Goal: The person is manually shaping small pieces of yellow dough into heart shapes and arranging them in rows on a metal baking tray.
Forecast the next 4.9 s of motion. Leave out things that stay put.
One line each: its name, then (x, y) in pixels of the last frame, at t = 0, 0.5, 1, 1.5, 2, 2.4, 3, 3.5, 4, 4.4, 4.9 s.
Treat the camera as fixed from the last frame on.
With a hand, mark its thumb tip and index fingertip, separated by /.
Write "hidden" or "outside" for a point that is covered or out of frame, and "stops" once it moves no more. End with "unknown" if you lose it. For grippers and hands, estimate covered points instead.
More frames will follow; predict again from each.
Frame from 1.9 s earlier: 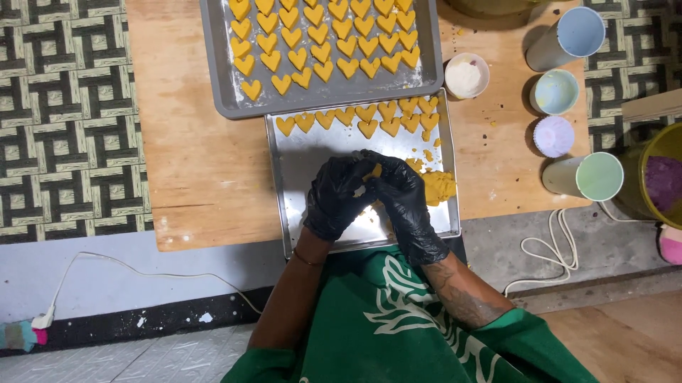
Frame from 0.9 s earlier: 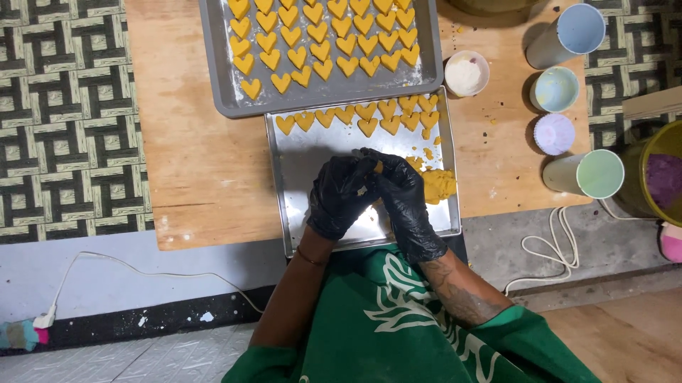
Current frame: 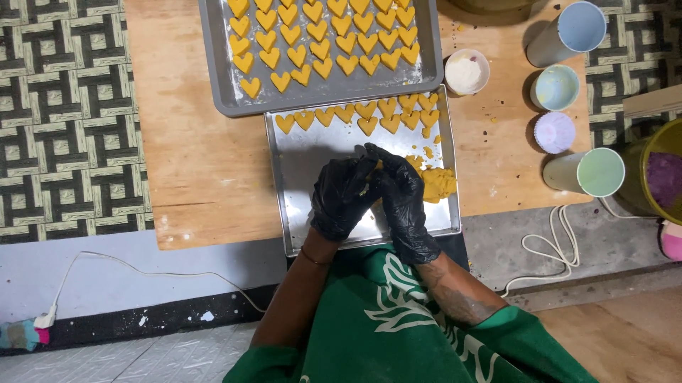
left hand: (382, 178)/(378, 156) (382, 179)/(374, 155) (385, 178)/(382, 158) (385, 180)/(383, 159) (381, 179)/(376, 160) (375, 178)/(372, 164) stops
right hand: (377, 162)/(377, 148) (370, 165)/(373, 149) (374, 167)/(375, 151) (370, 163)/(374, 152) (365, 162)/(369, 149) (376, 166)/(375, 153) (370, 162)/(373, 149) (365, 161)/(368, 148) (369, 163)/(372, 148) (368, 162)/(369, 147) (361, 162)/(366, 143)

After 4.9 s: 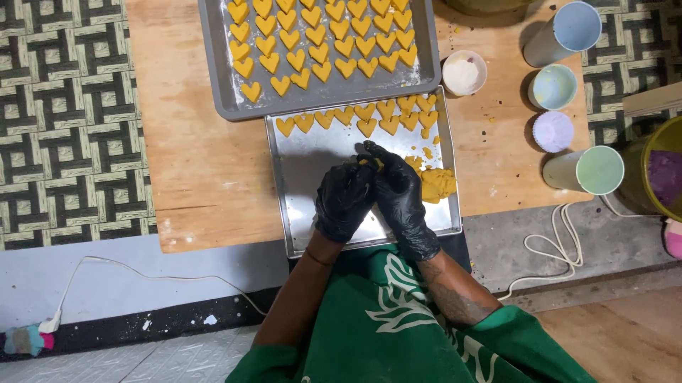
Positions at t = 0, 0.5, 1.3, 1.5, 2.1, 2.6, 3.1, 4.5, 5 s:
heart-shaped yellow dough piece: (371, 163) (369, 161) (352, 151) (349, 147) (348, 131) stops
small cookie cutter: (360, 151) (347, 177) (311, 176) (309, 176) (308, 175) (310, 176) (314, 173) (317, 170) (342, 182)
lump of yellow dough: hidden (337, 195) (334, 205) (334, 205) (334, 205) (334, 205) (337, 211) (390, 200) (393, 201)
left hand: (379, 178)/(372, 168) (357, 183)/(342, 166) (323, 173)/(304, 163) (322, 174)/(302, 163) (320, 175)/(303, 163) (323, 176)/(304, 163) (327, 174)/(307, 162) (328, 175)/(309, 162) (352, 182)/(339, 169)
right hand: (360, 163)/(365, 144) (381, 161)/(372, 143) (341, 207)/(346, 158) (337, 205)/(346, 153) (321, 185)/(345, 138) (332, 191)/(341, 149) (342, 234)/(331, 190) (371, 186)/(369, 168) (384, 178)/(383, 174)

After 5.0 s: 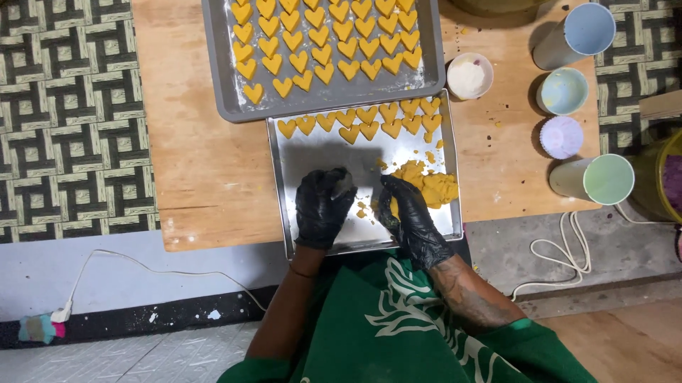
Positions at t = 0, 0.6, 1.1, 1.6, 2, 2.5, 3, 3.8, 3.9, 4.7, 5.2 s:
small cookie cutter: (343, 185) (339, 188) (347, 171) (346, 173) stops
lump of yellow dough: (392, 207) (405, 194) (395, 174) (398, 191) (391, 190) (401, 189) (376, 173) (368, 166) (367, 165) (369, 162) (357, 162)
left hand: (354, 185)/(341, 173) (353, 190)/(340, 173) (359, 174)/(347, 155) (360, 177)/(347, 158) (361, 174)/(346, 157) (362, 175)/(347, 158) (364, 172)/(347, 157) (366, 175)/(355, 159) (366, 174)/(355, 158) (362, 177)/(350, 163) (362, 170)/(349, 161)
right hand: (386, 182)/(386, 178) (411, 164)/(394, 166) (415, 154)/(390, 160) (403, 155)/(385, 144) (413, 159)/(393, 162) (395, 157)/(375, 135) (384, 162)/(385, 142) (359, 175)/(364, 150) (358, 174)/(364, 150) (363, 156)/(369, 150) (353, 170)/(357, 157)

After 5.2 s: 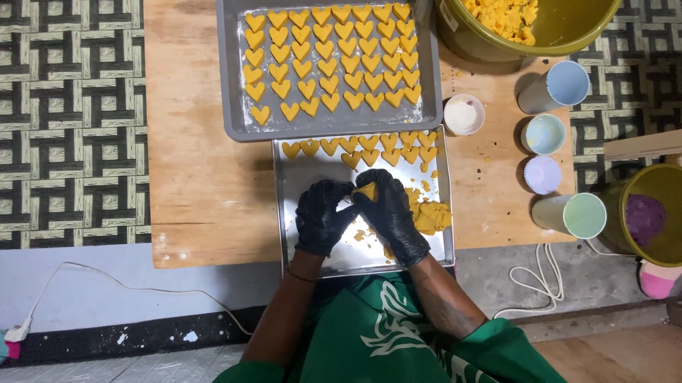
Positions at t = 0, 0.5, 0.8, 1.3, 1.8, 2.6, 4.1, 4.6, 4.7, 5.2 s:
left hand: (363, 197)/(353, 188) (368, 200)/(354, 189) (364, 204)/(350, 187) (362, 207)/(350, 186) (361, 205)/(352, 186) (353, 201)/(350, 192) (370, 210)/(360, 187) stops
right hand: (354, 197)/(359, 184) (344, 198)/(347, 182) (347, 220)/(352, 187) (348, 226)/(354, 194) (345, 222)/(350, 180) (345, 230)/(349, 189) (358, 197)/(363, 181) (365, 209)/(372, 194) (367, 220)/(359, 187) (354, 250)/(354, 198)

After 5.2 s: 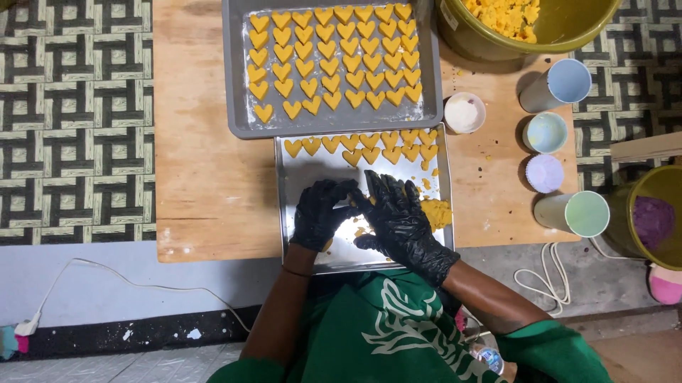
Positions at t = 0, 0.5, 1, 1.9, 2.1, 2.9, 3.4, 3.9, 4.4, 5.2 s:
left hand: (366, 208)/(357, 186) (359, 203)/(355, 195) (359, 210)/(357, 186) (358, 200)/(356, 189) (354, 196)/(352, 182) (356, 203)/(357, 195) (343, 207)/(342, 172) (345, 203)/(341, 182) (346, 202)/(340, 191) (369, 207)/(355, 176)
right hand: (352, 245)/(352, 194) (346, 241)/(345, 193) (378, 213)/(366, 192) (361, 200)/(362, 185) (366, 210)/(360, 181) (352, 248)/(351, 197) (340, 239)/(343, 186) (337, 240)/(340, 185) (345, 232)/(353, 179) (359, 199)/(369, 191)

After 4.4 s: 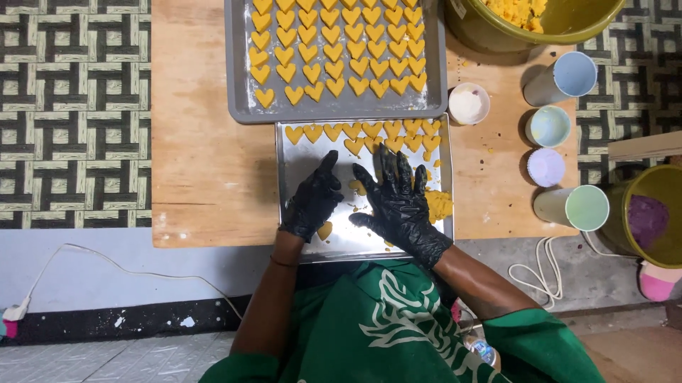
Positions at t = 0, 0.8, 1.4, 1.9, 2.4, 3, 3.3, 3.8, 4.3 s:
left hand: (347, 190)/(341, 179) (370, 196)/(357, 164) (348, 192)/(345, 185) (346, 195)/(345, 189) (340, 185)/(342, 188) (344, 193)/(342, 184) (353, 194)/(352, 164) (353, 186)/(345, 180) (350, 194)/(346, 192)
right hand: (346, 220)/(355, 167) (360, 188)/(371, 180) (342, 216)/(355, 167) (340, 225)/(345, 173) (342, 227)/(343, 175) (350, 207)/(366, 159) (368, 196)/(370, 183) (362, 185)/(357, 171) (362, 181)/(362, 168)

